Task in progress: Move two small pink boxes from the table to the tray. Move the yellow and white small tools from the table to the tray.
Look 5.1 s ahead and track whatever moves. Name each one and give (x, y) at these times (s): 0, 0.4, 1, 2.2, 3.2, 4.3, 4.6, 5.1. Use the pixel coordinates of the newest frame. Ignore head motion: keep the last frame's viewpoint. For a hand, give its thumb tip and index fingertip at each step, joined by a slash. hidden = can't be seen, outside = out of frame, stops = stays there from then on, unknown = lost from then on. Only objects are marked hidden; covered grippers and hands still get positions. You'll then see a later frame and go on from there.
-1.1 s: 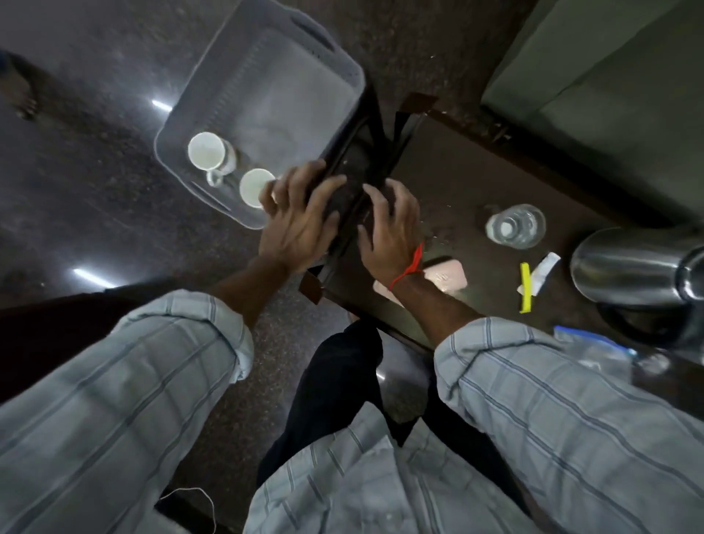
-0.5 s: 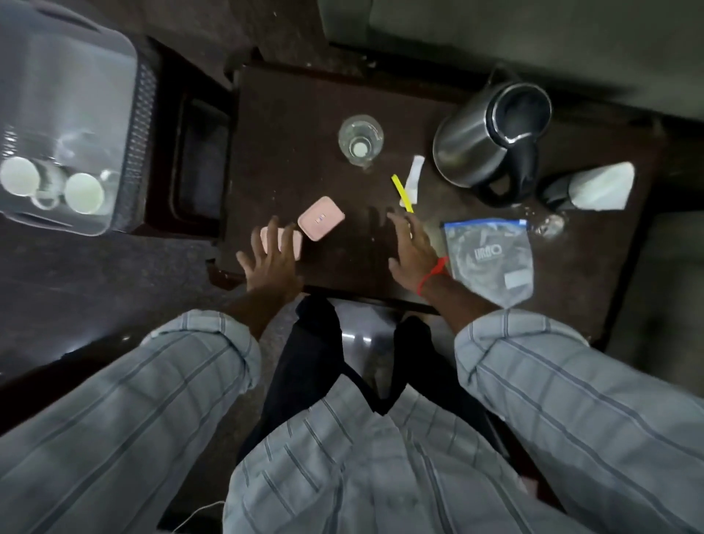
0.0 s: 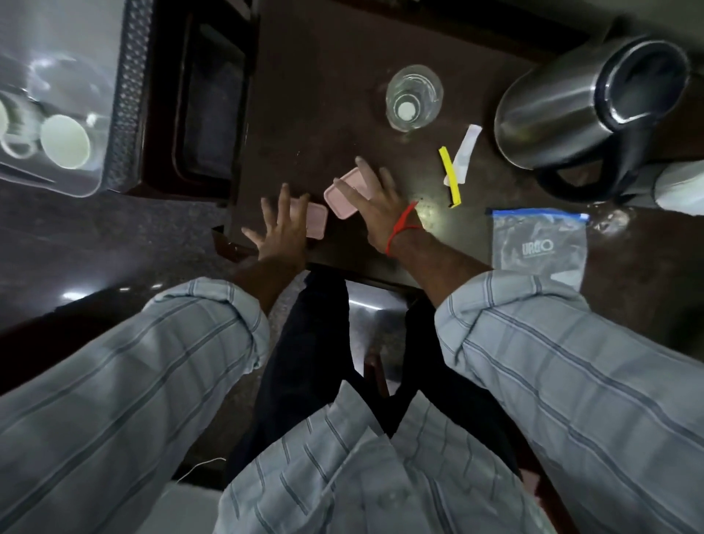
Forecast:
small pink box: (306, 218) (300, 225) (21, 15) (20, 56) stops
small pink box: (350, 193) (343, 199) (127, 44) (82, 69) stops
yellow sealing clip: (450, 176) (450, 176) (450, 176) (450, 176) (459, 162) (350, 204) (252, 159) outside
white sealing clip: (464, 155) (464, 155) (464, 155) (464, 155) (468, 150) (362, 199) (277, 156) outside
left hand: (289, 245)/(306, 195) (298, 242)/(290, 208) (38, 23)/outside (156, 89)/(124, 24) (478, 174)/(442, 160) (361, 203)/(354, 194) (263, 157)/(259, 139) (19, 14)/outside
right hand: (383, 225)/(339, 181) (357, 219)/(357, 185) (127, 86)/(150, 26) (256, 111)/(253, 92) (506, 248)/(500, 246) (366, 183)/(345, 183) (269, 164)/(250, 156) outside

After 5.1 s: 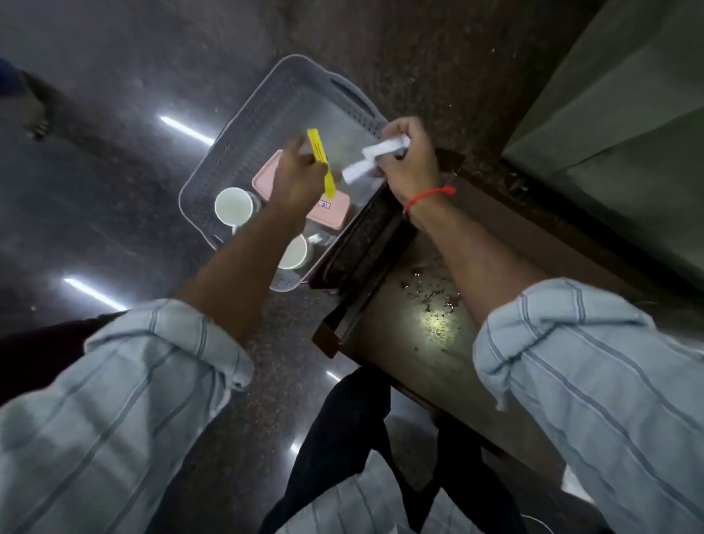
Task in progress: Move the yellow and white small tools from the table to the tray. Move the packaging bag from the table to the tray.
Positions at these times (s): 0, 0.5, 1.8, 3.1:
yellow sealing clip: (321, 163) (320, 146) hidden (319, 152)
white sealing clip: (375, 157) (357, 166) hidden hidden
clear zip bag with blue seal: hidden hidden (600, 439) (306, 149)
left hand: (320, 173)/(310, 140) (314, 165)/(316, 136) (580, 461)/(574, 441) (269, 167)/(258, 136)
right hand: (383, 167)/(383, 142) (389, 173)/(373, 155) (641, 459)/(635, 451) (383, 161)/(371, 156)

